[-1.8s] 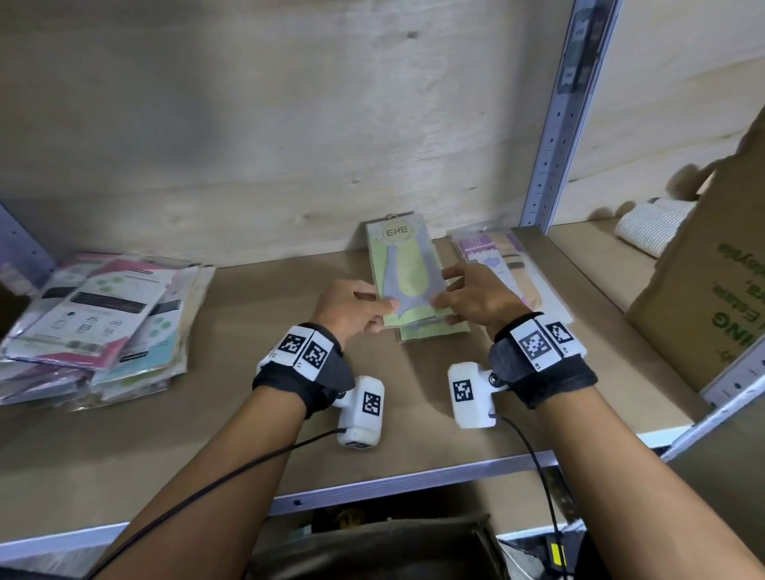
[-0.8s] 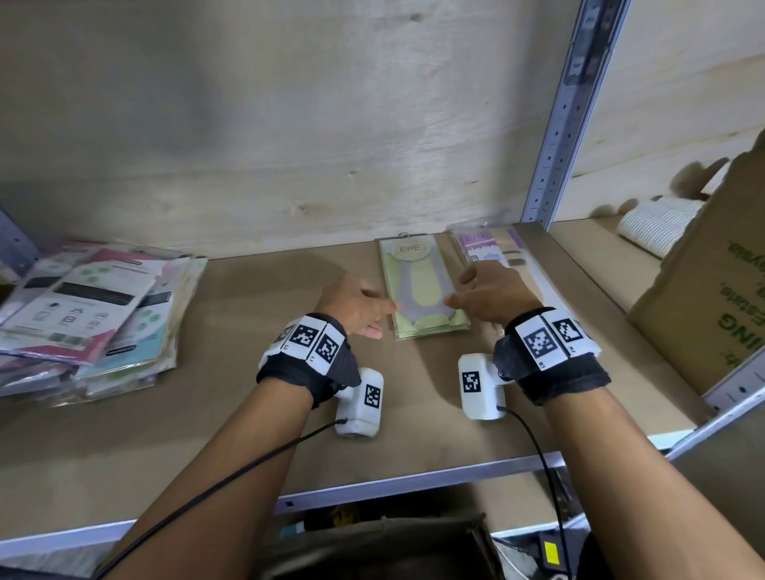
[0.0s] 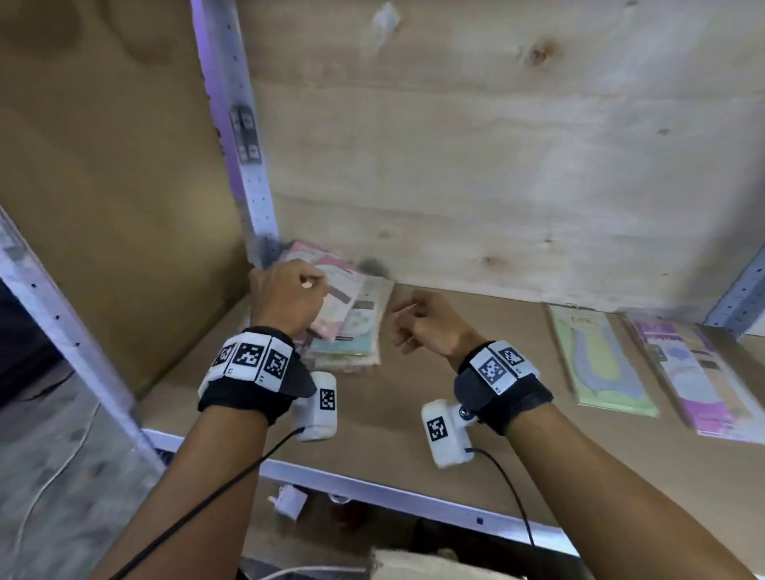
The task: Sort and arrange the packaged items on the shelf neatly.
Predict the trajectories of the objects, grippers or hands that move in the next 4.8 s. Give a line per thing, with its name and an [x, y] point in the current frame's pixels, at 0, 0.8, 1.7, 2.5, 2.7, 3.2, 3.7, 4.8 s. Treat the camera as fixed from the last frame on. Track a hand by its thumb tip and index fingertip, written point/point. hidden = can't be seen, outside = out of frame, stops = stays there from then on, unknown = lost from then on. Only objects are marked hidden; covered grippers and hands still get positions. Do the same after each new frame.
pink packet of black stockings: [329, 288] [399, 309] [551, 376] [561, 389] [558, 385] [548, 332] [519, 352] [530, 352]
left hand: [325, 279]/[328, 280] [385, 282]/[380, 292] [503, 296]/[501, 300] [499, 294]/[496, 332] [493, 292]/[491, 314] [512, 332]/[498, 358] [506, 375]/[486, 372] [499, 379]/[488, 368]
right hand: [405, 323]/[397, 315] [428, 322]/[426, 320] [587, 380]/[572, 368] [615, 403]/[594, 387] [612, 398]/[590, 383] [584, 370]/[569, 351] [535, 374]/[549, 369] [545, 371]/[553, 365]

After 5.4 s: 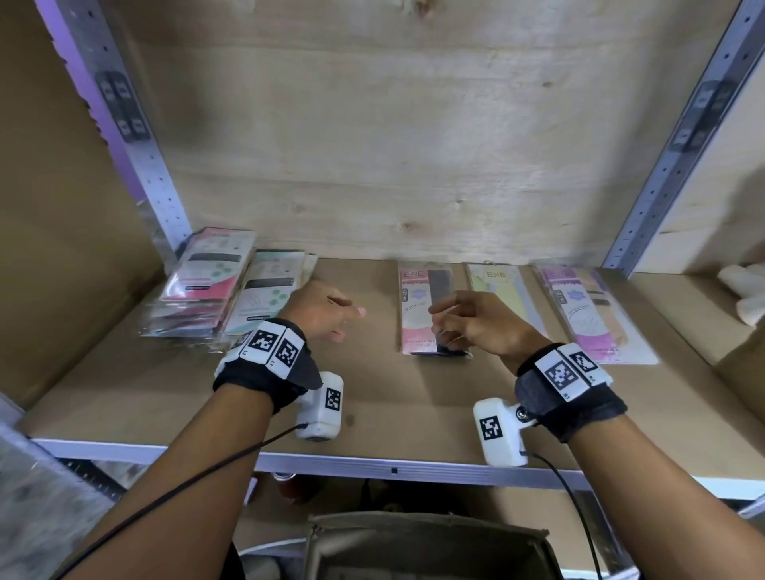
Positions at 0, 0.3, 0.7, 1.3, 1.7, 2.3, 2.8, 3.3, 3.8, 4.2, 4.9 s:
blue packet of beige fishnet stockings: [265, 291] [265, 291] [262, 293] [313, 307] [347, 286] [423, 298] [427, 338] [420, 278] [440, 304] [442, 350] [452, 369]
left hand: [365, 308]/[353, 302] [264, 287]/[263, 286] [218, 284]/[213, 286] [282, 277]/[270, 284] [323, 256]/[325, 273] [360, 269]/[376, 271] [379, 281]/[378, 304] [386, 298]/[384, 285] [422, 279]/[414, 289] [375, 268]/[373, 278] [384, 282]/[371, 323]
right hand: [440, 323]/[435, 315] [370, 308]/[364, 306] [265, 313]/[284, 316] [340, 319]/[339, 310] [396, 311]/[383, 300] [472, 309]/[464, 301] [489, 334]/[473, 321] [493, 287]/[478, 287] [462, 307]/[448, 302] [472, 351]/[457, 333] [487, 370]/[466, 350]

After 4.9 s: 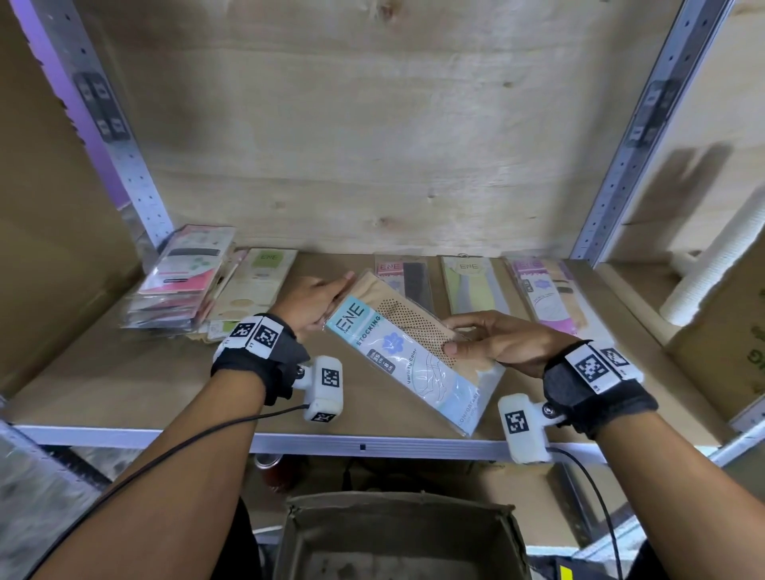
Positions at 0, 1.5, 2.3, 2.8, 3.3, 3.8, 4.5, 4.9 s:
blue packet of beige fishnet stockings: [416, 350] [330, 297] [322, 298] [324, 294] [330, 303] stops
green packet of beige liner socks: [252, 285] [252, 285] [252, 285] [252, 285] [252, 285] [241, 286] [256, 285] [285, 280]
left hand: [354, 271]/[341, 310] [319, 315]/[307, 311] [315, 317]/[301, 305] [316, 312]/[302, 297] [250, 284]/[252, 278] [193, 283]/[198, 282] [209, 286]/[216, 283] [251, 233]/[259, 251]
right hand: [449, 351]/[431, 334] [355, 317]/[363, 301] [340, 312]/[342, 312] [340, 310]/[340, 311] [333, 295]/[326, 297] [242, 293]/[276, 294] [278, 297]/[297, 289] [315, 278]/[307, 267]

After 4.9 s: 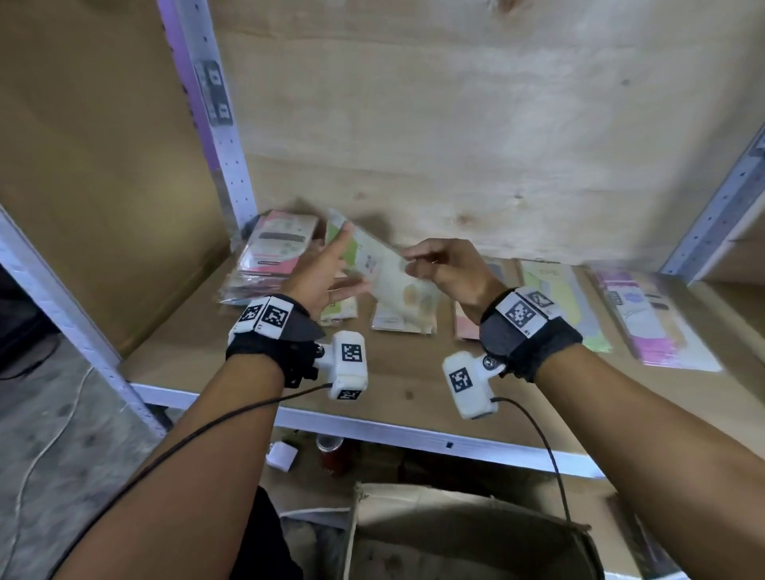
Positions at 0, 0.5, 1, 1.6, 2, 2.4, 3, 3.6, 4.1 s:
green packet of beige liner socks: [384, 271] [457, 284] [519, 314] [557, 300] [585, 276] [585, 295] [585, 301] [578, 298] [578, 298]
left hand: [356, 222]/[352, 240] [414, 255]/[414, 255] [450, 255]/[450, 262] [498, 277]/[489, 282] [544, 305]/[530, 289] [558, 316]/[532, 300] [553, 318]/[528, 307] [480, 261]/[476, 265] [306, 248]/[313, 257]
right hand: [410, 271]/[402, 260] [494, 279]/[490, 276] [537, 322]/[525, 313] [570, 322]/[561, 310] [584, 306]/[595, 288] [587, 324]/[600, 302] [583, 326]/[596, 319] [555, 297]/[552, 292] [373, 287]/[373, 284]

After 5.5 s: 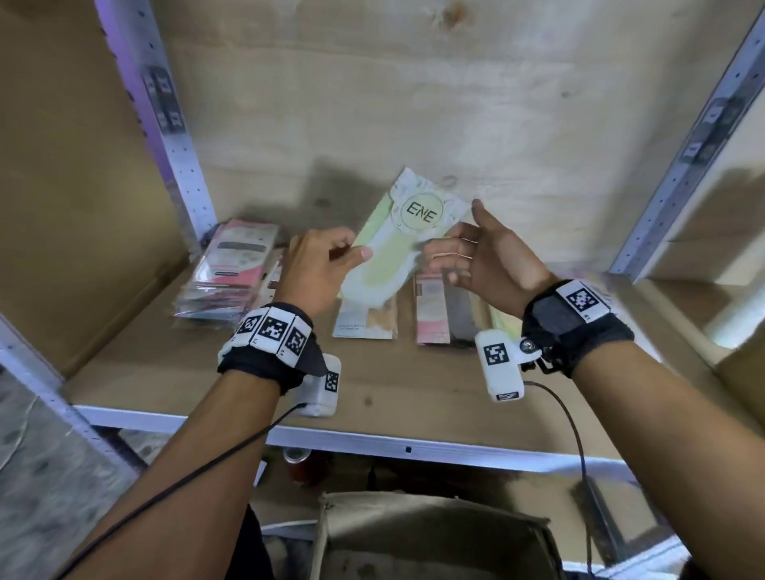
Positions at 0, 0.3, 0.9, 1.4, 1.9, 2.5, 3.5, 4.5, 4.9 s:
green packet of white liner socks: [400, 239] [436, 269] [472, 333] [470, 341] [500, 295] [529, 291] [524, 301] [516, 291] [516, 291]
left hand: [370, 249]/[341, 266] [419, 269]/[402, 286] [433, 257]/[428, 266] [433, 269]/[432, 277] [477, 291]/[468, 295] [515, 310]/[496, 300] [510, 316]/[492, 305] [286, 263]/[291, 267] [240, 261]/[247, 265]
right hand: [469, 201]/[445, 236] [456, 274]/[461, 277] [494, 317]/[479, 316] [496, 334]/[496, 331] [525, 310]/[513, 299] [546, 317]/[555, 290] [544, 332]/[548, 307] [363, 294]/[358, 289] [292, 289]/[303, 280]

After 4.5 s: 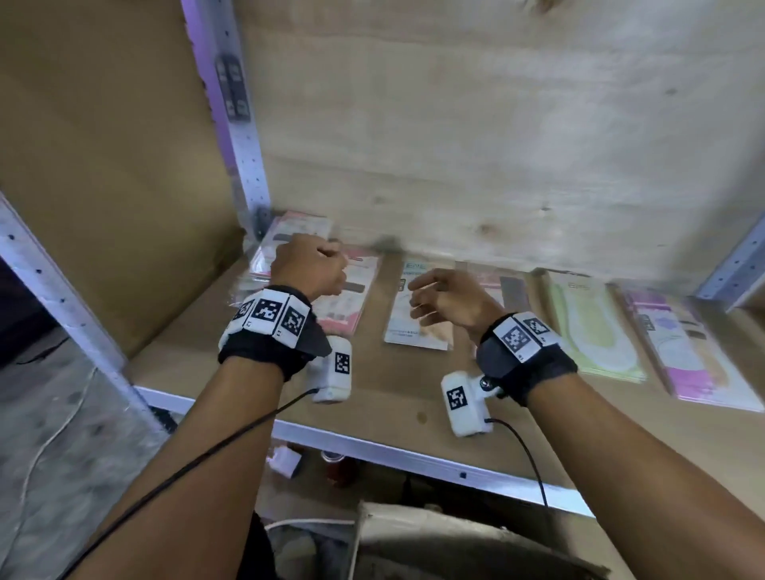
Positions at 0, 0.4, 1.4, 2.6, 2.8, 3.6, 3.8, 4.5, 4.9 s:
pink packet of beige stockings: [348, 292] [336, 288] [401, 257] [516, 338] [521, 347] [511, 311] [495, 309] [461, 275] [454, 267]
left hand: [347, 262]/[353, 267] [301, 256]/[309, 261] [394, 216]/[386, 234] [455, 254]/[450, 269] [454, 256]/[446, 267] [462, 258]/[472, 299] [496, 313]/[495, 312] [468, 283]/[463, 282] [466, 277]/[466, 277]
right hand: [423, 300]/[417, 294] [348, 287]/[358, 278] [437, 280]/[422, 271] [566, 337]/[555, 330] [578, 345]/[560, 334] [555, 322]/[555, 312] [538, 315]/[537, 310] [538, 311]/[526, 313] [544, 313]/[527, 306]

